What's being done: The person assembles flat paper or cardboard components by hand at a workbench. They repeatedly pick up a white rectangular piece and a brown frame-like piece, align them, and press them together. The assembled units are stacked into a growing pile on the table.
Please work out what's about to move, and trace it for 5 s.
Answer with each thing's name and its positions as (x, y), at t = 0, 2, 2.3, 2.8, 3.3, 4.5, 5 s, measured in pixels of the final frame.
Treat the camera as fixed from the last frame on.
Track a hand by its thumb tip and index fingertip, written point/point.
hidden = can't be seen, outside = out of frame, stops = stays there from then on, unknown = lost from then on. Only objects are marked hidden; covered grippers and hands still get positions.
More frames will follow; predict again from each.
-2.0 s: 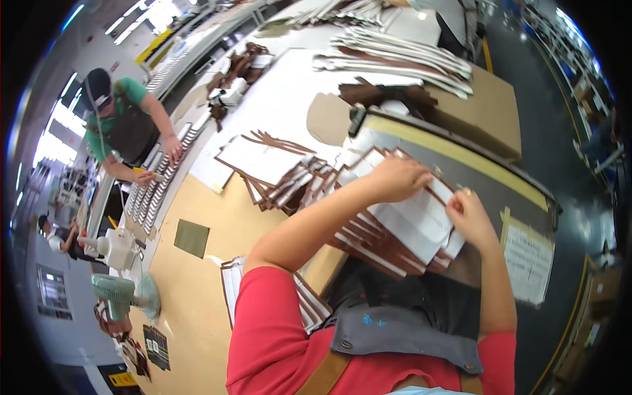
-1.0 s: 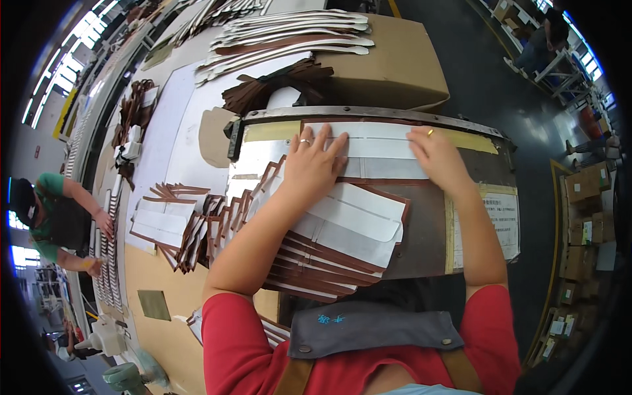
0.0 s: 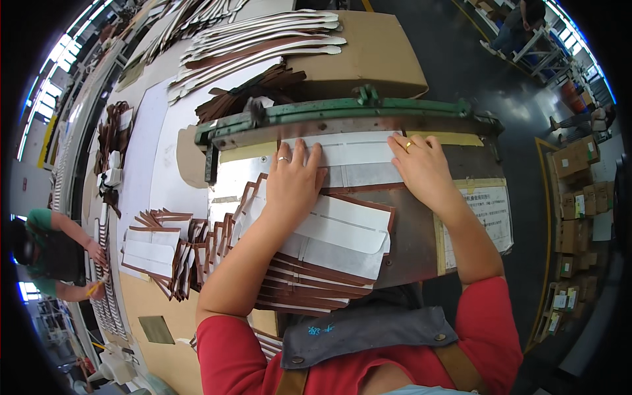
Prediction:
white rectangular panel with brown edges: (343, 161) (353, 170) (342, 165) (351, 129) (337, 140) (351, 154) (352, 158)
left hand: (319, 169)/(316, 144) (312, 138)/(307, 123) (282, 123)/(285, 124) (289, 135)/(285, 116) (309, 174)/(313, 156) (314, 172)/(316, 147) (324, 175)/(314, 150)
right hand: (397, 159)/(393, 140) (323, 131)/(323, 128) (333, 131)/(333, 129) (373, 147)/(364, 146) (367, 155)/(365, 138) (389, 158)/(383, 139) (391, 159)/(382, 142)

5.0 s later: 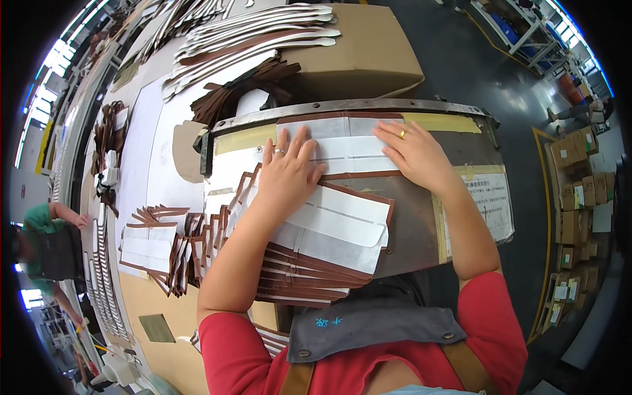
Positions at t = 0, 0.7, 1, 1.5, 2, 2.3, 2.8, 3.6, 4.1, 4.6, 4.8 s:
white rectangular panel with brown edges: (348, 146) (343, 142) (344, 147) (338, 146) (338, 148) (331, 147) (346, 144) (430, 175) (479, 206) stops
white rectangular panel with brown edges: (321, 222) (321, 222) (321, 222) (321, 222) (321, 222) (321, 222) (321, 222) (321, 222) (309, 220) (319, 142) (332, 146)
left hand: (319, 164)/(309, 139) (321, 159)/(312, 132) (323, 161)/(315, 135) (321, 161)/(318, 137) (305, 147)/(296, 123) (305, 145)/(291, 123) (297, 144)/(280, 123) (302, 157)/(301, 135) (313, 265)/(316, 262) (300, 143)/(297, 122) (309, 153)/(304, 132)
right hand: (387, 147)/(377, 130) (386, 143)/(379, 126) (387, 147)/(380, 128) (367, 133)/(360, 117) (315, 132)/(312, 125) (357, 128)/(360, 123) (378, 131)/(382, 124) (445, 168)/(438, 151) (384, 186)/(379, 171) (381, 116)/(376, 106) (390, 114)/(389, 103)

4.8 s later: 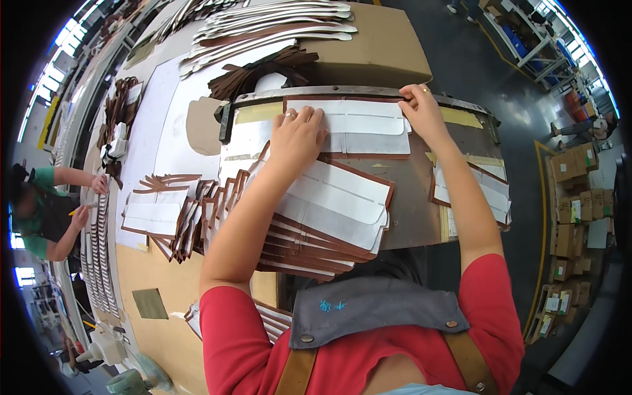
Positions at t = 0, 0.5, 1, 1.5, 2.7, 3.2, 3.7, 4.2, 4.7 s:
white rectangular panel with brown edges: (346, 126) (346, 125) (342, 127) (342, 130) (343, 131) (335, 132) (346, 136) (338, 54) (344, 127)
left hand: (324, 132)/(320, 113) (321, 130)/(318, 108) (319, 133)/(311, 112) (315, 129)/(311, 114) (299, 125)/(290, 101) (297, 124)/(287, 100) (308, 112)/(300, 90) (270, 86)/(246, 69) (316, 137)/(314, 117)
right hand: (399, 104)/(399, 94) (389, 122)/(386, 106) (392, 129)/(388, 113) (403, 126)/(393, 112) (390, 120)/(386, 107) (350, 121)/(347, 100) (318, 100)/(320, 98) (406, 19)/(399, 24) (413, 130)/(420, 139)

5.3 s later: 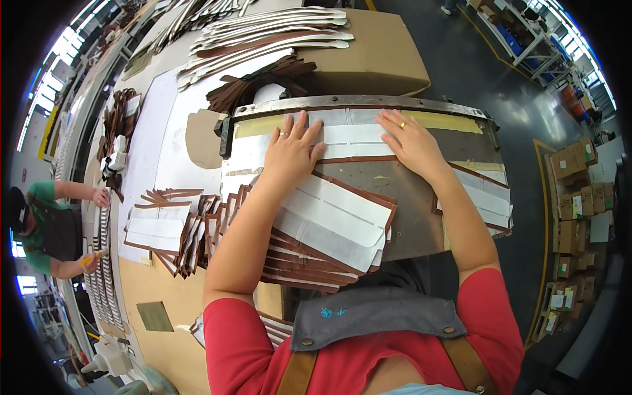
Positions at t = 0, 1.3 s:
left hand: (322, 145)/(318, 122) (316, 139)/(298, 116)
right hand: (385, 136)/(380, 120) (333, 122)/(326, 116)

